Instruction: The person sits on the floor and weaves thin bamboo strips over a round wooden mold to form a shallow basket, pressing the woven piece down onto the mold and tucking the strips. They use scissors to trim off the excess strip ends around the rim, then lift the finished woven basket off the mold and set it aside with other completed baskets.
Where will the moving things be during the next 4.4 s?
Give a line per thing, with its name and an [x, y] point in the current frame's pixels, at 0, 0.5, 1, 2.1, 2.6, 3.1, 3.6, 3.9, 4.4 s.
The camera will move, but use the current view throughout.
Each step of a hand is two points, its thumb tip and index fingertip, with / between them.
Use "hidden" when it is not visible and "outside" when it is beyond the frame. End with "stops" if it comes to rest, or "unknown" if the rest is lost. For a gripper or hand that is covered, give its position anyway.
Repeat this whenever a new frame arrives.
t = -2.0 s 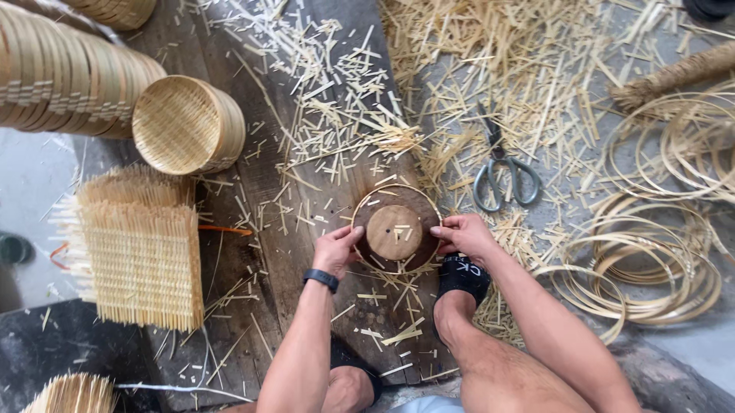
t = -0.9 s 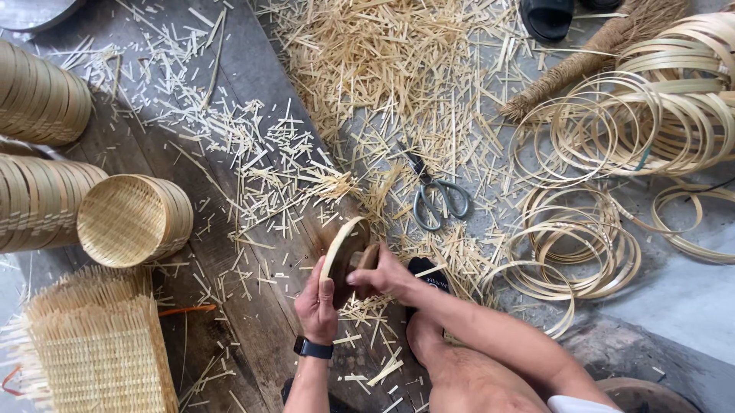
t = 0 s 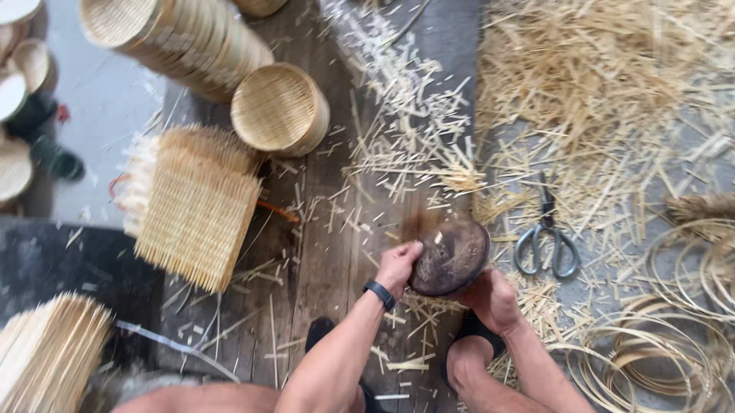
round dark wooden mold: [449, 258] [413, 227] hidden hidden hidden hidden hidden hidden hidden
woven bamboo mat: [199, 224] [195, 210] [383, 224] [410, 241] [411, 252] [411, 244] stops
thin bamboo hoop: hidden hidden hidden hidden hidden [643, 397] [545, 383] [477, 340] [437, 296]
left hand: [419, 241]/[419, 240] [237, 233]/[207, 221] [373, 279]/[385, 254] [373, 236]/[353, 210] [366, 247]/[333, 217] [327, 230]/[293, 208] [506, 220]/[496, 295] [425, 231]/[443, 266] [406, 226]/[387, 247]
right hand: [487, 266]/[458, 256] [448, 268]/[441, 272] [482, 248]/[459, 242] [451, 252]/[456, 241] [516, 282]/[533, 272] [703, 401]/[714, 406] [518, 308]/[526, 301] [467, 272]/[469, 256] [500, 238]/[489, 269]

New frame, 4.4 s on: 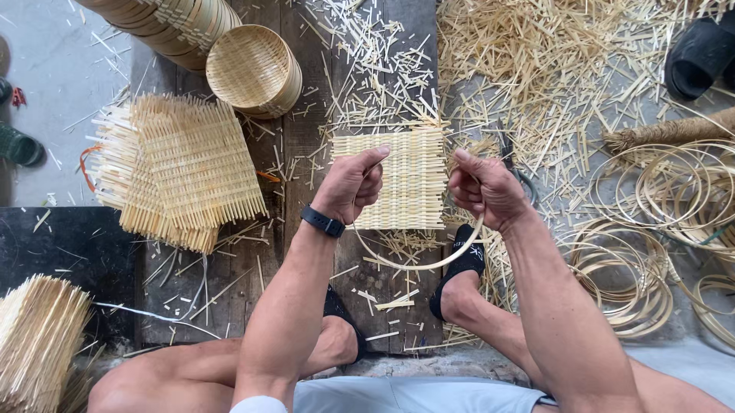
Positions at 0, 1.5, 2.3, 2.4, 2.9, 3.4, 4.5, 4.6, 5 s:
woven bamboo mat: [390, 179] [390, 179] [398, 171] [399, 172] [388, 184] [398, 174] [404, 188] stops
thin bamboo hoop: [415, 212] [389, 189] [398, 187] [399, 187] [390, 194] [398, 178] [396, 198] stops
large metal scissors: [509, 164] [509, 164] [509, 164] [509, 164] [509, 164] [509, 164] [485, 212] [466, 204] [455, 194]
left hand: [382, 151]/[367, 173] [349, 183]/[345, 178] [391, 148]/[393, 148] [390, 148]/[392, 149] [390, 150]/[391, 153] [401, 169]/[386, 159] [415, 228]/[412, 175] [421, 218]/[391, 171] [421, 222]/[398, 175]
right hand: [465, 153]/[457, 183] [428, 185]/[434, 180] [367, 234]/[370, 183] [369, 235]/[372, 186] [402, 152]/[399, 154] [519, 160]/[527, 173] [480, 226]/[499, 219] [467, 223]/[486, 208] [474, 205]/[489, 200]

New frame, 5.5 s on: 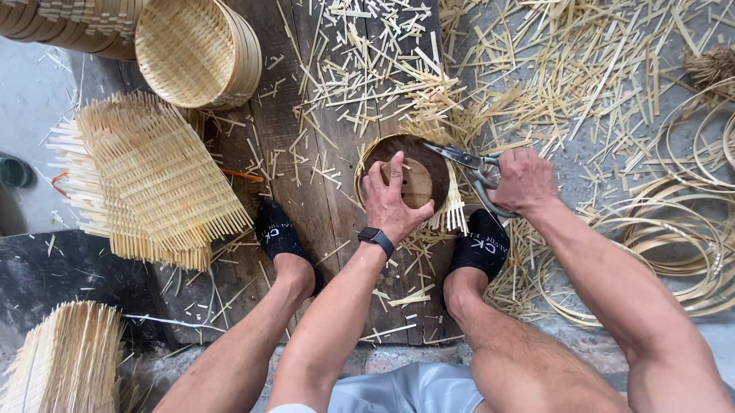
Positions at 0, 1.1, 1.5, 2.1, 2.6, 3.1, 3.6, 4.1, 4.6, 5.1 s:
round dark wooden mold: [405, 178] [410, 184] [412, 185] [402, 183] [404, 185] [407, 184] [407, 184] [407, 189] [414, 201] [416, 198]
woven bamboo mat: [408, 177] [407, 185] [408, 186] [399, 181] [401, 183] [405, 182] [406, 183] [407, 189] [413, 196] [414, 194]
thin bamboo hoop: [404, 180] [408, 185] [410, 186] [401, 184] [403, 186] [406, 185] [407, 184] [407, 189] [413, 196] [414, 194]
large metal scissors: [475, 164] [468, 151] [470, 148] [471, 154] [465, 152] [461, 154] [466, 154] [486, 156] [553, 127] [553, 127]
left hand: [429, 205]/[399, 151] [414, 222]/[429, 162] [423, 214]/[415, 154] [427, 206]/[392, 152] [425, 213]/[424, 162] [427, 211]/[422, 157] [424, 215]/[426, 161] [408, 231]/[438, 187] [414, 145]/[406, 146] [382, 148]/[376, 153]
right hand: [483, 179]/[511, 166] [495, 156]/[510, 148] [498, 154]/[514, 150] [493, 158]/[508, 150] [485, 162]/[508, 149] [492, 162]/[506, 156] [498, 158]/[510, 156] [506, 158]/[521, 162] [463, 184]/[467, 177] [454, 195]/[460, 193]

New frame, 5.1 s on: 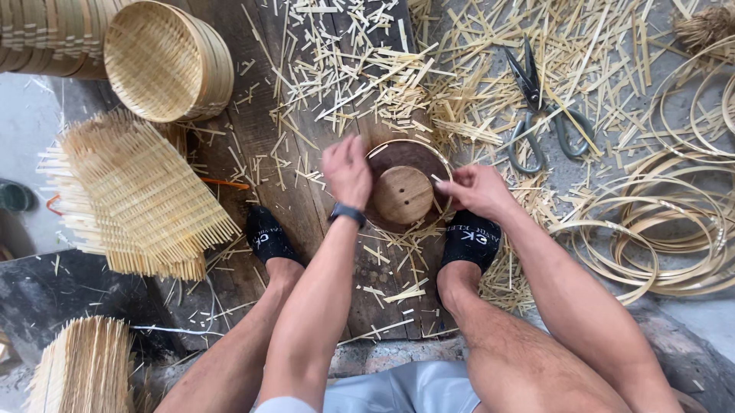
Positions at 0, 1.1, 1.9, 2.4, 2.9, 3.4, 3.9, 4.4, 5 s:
round dark wooden mold: [404, 189] [397, 177] [466, 168] [378, 158] [384, 161] hidden hidden hidden hidden
woven bamboo mat: [403, 186] [390, 169] outside hidden hidden hidden hidden hidden hidden
woven bamboo mat: [152, 195] [152, 195] [152, 195] [152, 195] [277, 122] [387, 165] [369, 181] stops
thin bamboo hoop: [403, 186] [390, 169] outside hidden hidden hidden hidden hidden hidden
thin bamboo hoop: hidden hidden hidden hidden hidden hidden hidden [685, 170] [493, 256]
left hand: [365, 141]/[361, 147] [367, 201]/[362, 182] [296, 101]/[295, 91] [285, 155]/[249, 133] [306, 201]/[310, 170] [341, 178]/[327, 163] [328, 197]/[302, 179] [333, 157]/[322, 143] [388, 127]/[405, 198]
right hand: [443, 184]/[450, 180] [429, 187]/[446, 162] [495, 174]/[468, 170] [416, 165]/[411, 171] [451, 148]/[435, 147] [429, 165]/[432, 153] [578, 180]/[612, 165] outside [428, 195]/[435, 185]

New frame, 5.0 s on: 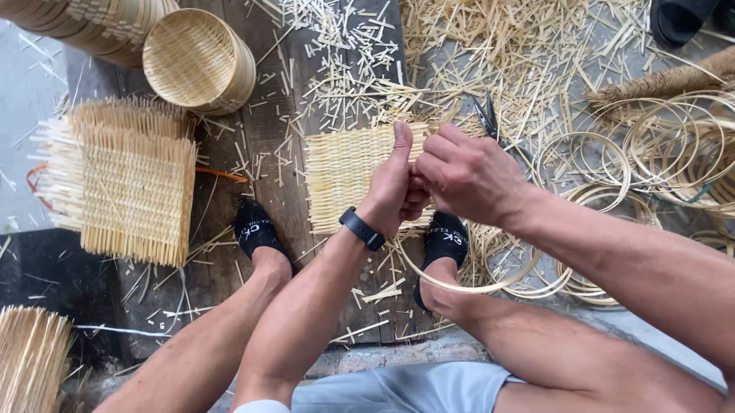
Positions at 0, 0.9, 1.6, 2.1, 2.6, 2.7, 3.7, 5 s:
woven bamboo mat: [362, 178] [362, 178] [362, 178] [362, 178] [362, 178] [362, 178] [369, 176] [374, 170]
thin bamboo hoop: [469, 224] [383, 202] [368, 183] [360, 194] [362, 193] [364, 193] [372, 183] [372, 178]
large metal scissors: [495, 138] [495, 138] [495, 138] [495, 138] [495, 138] [495, 138] [495, 138] [492, 162]
left hand: [397, 124]/[403, 181] [334, 144]/[333, 172] [325, 180]/[321, 170] [320, 190]/[314, 185] [321, 190]/[316, 184] [322, 189]/[317, 182] [368, 141]/[369, 142] [399, 178]/[364, 141]
right hand: [423, 174]/[430, 165] [423, 141]/[425, 167] [409, 171]/[410, 162] [406, 179]/[403, 180] [406, 179]/[401, 175] [406, 177]/[402, 173] [376, 140]/[376, 139] [485, 190]/[492, 178]

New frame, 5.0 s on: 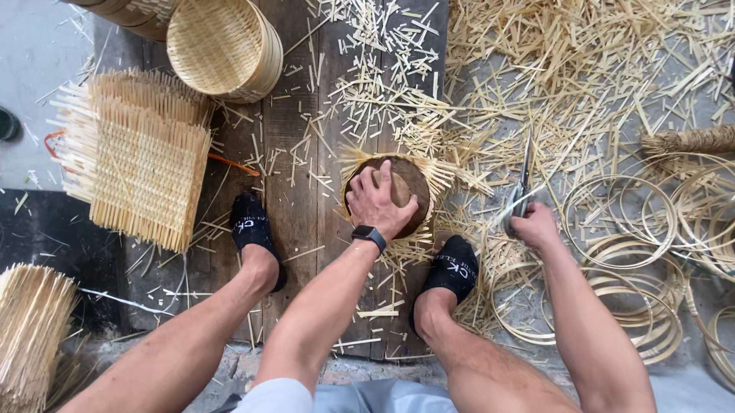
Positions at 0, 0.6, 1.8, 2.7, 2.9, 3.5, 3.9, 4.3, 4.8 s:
woven bamboo mat: [392, 193] [396, 195] [399, 204] [391, 206] [386, 200] [389, 201] [395, 200] [398, 199] [400, 205]
thin bamboo hoop: [388, 196] [393, 199] [397, 205] [391, 207] [388, 201] [391, 205] [394, 203] [395, 202] [399, 207]
large metal scissors: [521, 193] [492, 217] [452, 186] [447, 186] [451, 185] [451, 187] [457, 187] [457, 188] [446, 185]
left hand: [418, 200]/[386, 157] [401, 223]/[407, 174] [428, 224]/[392, 171] [397, 244]/[421, 196] [418, 228]/[396, 174] [401, 242]/[413, 189] [400, 236]/[412, 187] [415, 232]/[402, 174] [397, 239]/[420, 192]
right hand: [507, 222]/[518, 208] [484, 235]/[513, 222] [466, 204]/[488, 190] [472, 195]/[488, 193] [471, 198]/[494, 189] [480, 191]/[492, 194] [480, 194]/[490, 194] [480, 194]/[489, 196] [476, 201]/[494, 192]

